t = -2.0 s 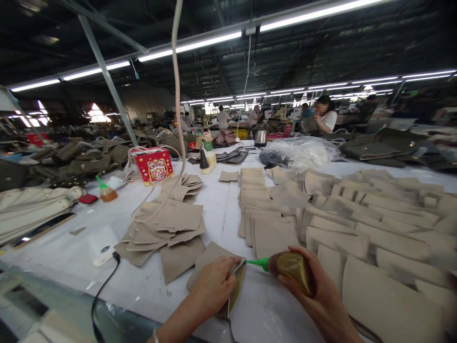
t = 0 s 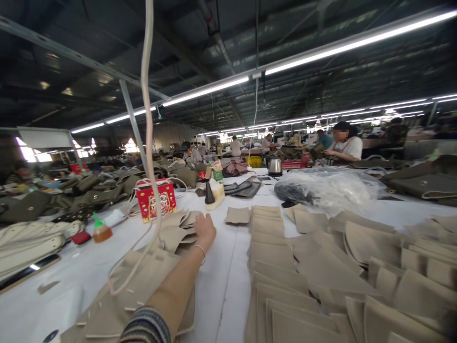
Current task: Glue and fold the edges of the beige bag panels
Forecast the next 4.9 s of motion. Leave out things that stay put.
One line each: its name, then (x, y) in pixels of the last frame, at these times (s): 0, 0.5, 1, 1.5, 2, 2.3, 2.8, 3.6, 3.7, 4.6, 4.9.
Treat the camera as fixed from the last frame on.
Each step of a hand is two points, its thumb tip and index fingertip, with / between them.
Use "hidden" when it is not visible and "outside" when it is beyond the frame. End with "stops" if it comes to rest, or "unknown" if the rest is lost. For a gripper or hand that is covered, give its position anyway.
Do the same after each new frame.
beige bag panel: (193, 221) (189, 223) outside outside outside outside outside outside outside outside outside
left hand: (214, 223)/(211, 221) (196, 230)/(198, 231) outside outside outside outside outside outside outside outside outside

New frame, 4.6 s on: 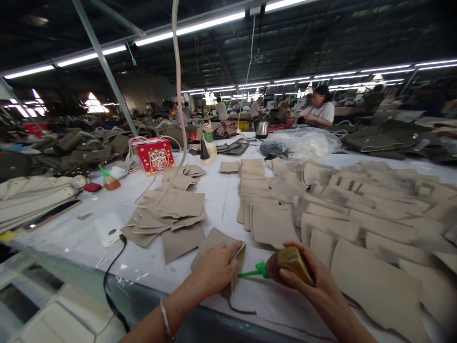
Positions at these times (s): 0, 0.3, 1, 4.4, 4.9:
beige bag panel: (218, 256) (218, 257) (218, 257) (230, 166) (230, 166)
left hand: (233, 259)/(243, 243) (233, 259)/(242, 242) (233, 259)/(242, 244) (211, 170)/(207, 168) (206, 172)/(207, 173)

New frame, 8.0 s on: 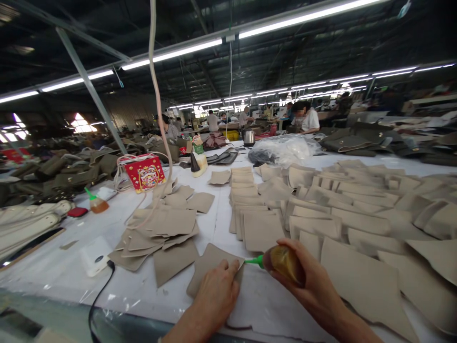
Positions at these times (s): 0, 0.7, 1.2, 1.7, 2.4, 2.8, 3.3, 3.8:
amber glue bottle with green nozzle: (282, 262) (283, 259) (279, 287) (283, 282) (286, 273) (285, 280) (283, 263) (282, 291)
right hand: (274, 269)/(279, 245) (276, 266)/(281, 245) (275, 286)/(274, 260) (278, 290)/(279, 262) (281, 282)/(283, 256) (280, 287)/(280, 259) (278, 267)/(282, 246) (277, 289)/(278, 265)

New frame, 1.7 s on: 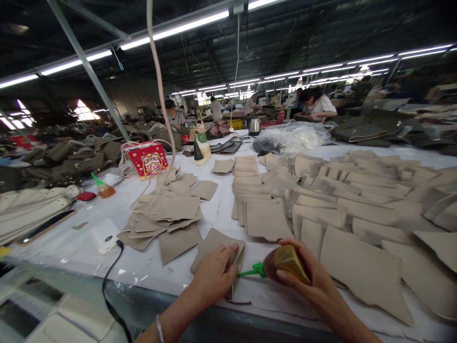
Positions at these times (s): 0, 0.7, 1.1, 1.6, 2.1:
amber glue bottle with green nozzle: (284, 265) (287, 257) (286, 263) (285, 248) (283, 273)
right hand: (279, 271)/(281, 247) (282, 265)/(285, 241) (281, 269)/(282, 244) (280, 251)/(285, 232) (279, 270)/(280, 249)

